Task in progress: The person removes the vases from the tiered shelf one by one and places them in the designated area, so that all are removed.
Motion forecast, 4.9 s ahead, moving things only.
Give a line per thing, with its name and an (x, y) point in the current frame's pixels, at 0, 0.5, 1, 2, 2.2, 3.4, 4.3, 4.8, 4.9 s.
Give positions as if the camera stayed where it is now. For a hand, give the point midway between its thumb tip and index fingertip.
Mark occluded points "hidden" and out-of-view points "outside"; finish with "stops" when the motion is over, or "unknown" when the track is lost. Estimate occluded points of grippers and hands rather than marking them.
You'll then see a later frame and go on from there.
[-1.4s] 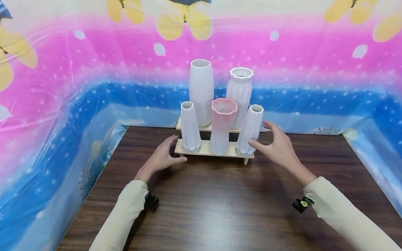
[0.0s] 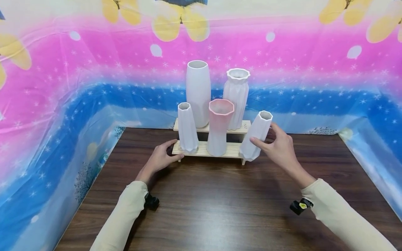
slim white faceted vase: (256, 136) (276, 140) (293, 138) (318, 129) (321, 129) (325, 129) stops
right hand: (249, 131) (269, 134) (285, 132) (309, 123) (313, 123) (319, 123) (321, 128) (297, 124) (291, 124)

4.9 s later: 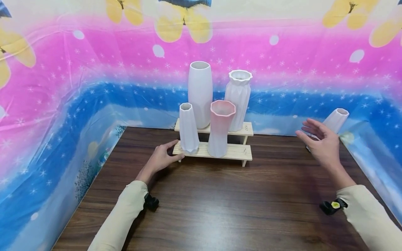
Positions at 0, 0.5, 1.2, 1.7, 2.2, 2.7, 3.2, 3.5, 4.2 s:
pink and white flared vase: (220, 130) (220, 130) (220, 130) (220, 130) (220, 129) (221, 130) (229, 133) (237, 134) (260, 141)
right hand: (292, 126) (266, 123) (233, 126) (220, 127) (214, 128) (215, 129) (223, 132) (230, 134) (253, 139)

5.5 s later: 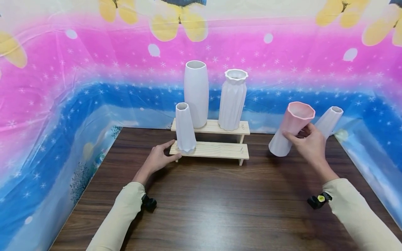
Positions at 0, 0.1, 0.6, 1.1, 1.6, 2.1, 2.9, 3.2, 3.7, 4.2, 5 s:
pink and white flared vase: (290, 130) (291, 129) (297, 125) (296, 126) (298, 127) stops
right hand: (280, 127) (282, 127) (287, 122) (288, 122) (290, 123) (292, 125) (298, 130) (294, 133) (278, 129) (254, 125) (216, 125)

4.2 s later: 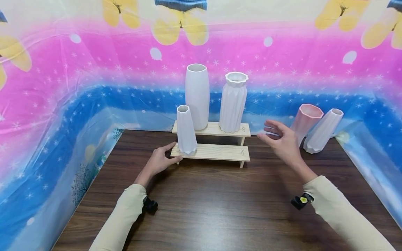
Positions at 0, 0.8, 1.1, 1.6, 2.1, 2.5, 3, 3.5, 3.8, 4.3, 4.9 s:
slim white faceted vase: (186, 130) (186, 130) (186, 130) (186, 130) (186, 131) (186, 131) (188, 131) (198, 131) (206, 133) (224, 135) (244, 136)
right hand: (255, 127) (217, 127) (204, 127) (190, 127) (182, 128) (182, 129) (185, 129) (194, 129) (202, 130) (219, 132) (239, 132)

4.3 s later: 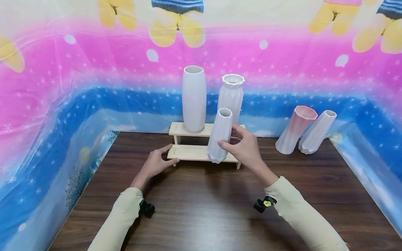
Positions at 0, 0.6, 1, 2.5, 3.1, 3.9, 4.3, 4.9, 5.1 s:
slim white faceted vase: (220, 136) (240, 137) (253, 138) (264, 131) stops
right hand: (216, 133) (236, 133) (249, 133) (258, 127) (259, 127) (261, 127) (264, 128) (260, 119) (255, 115)

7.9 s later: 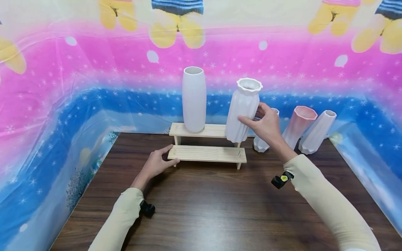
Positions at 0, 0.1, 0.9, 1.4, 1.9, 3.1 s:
white ribbed vase with scalloped rim: (243, 111) (245, 113) (261, 122) (275, 131) (292, 138) (314, 146)
right hand: (238, 111) (240, 113) (256, 121) (269, 131) (286, 138) (306, 144)

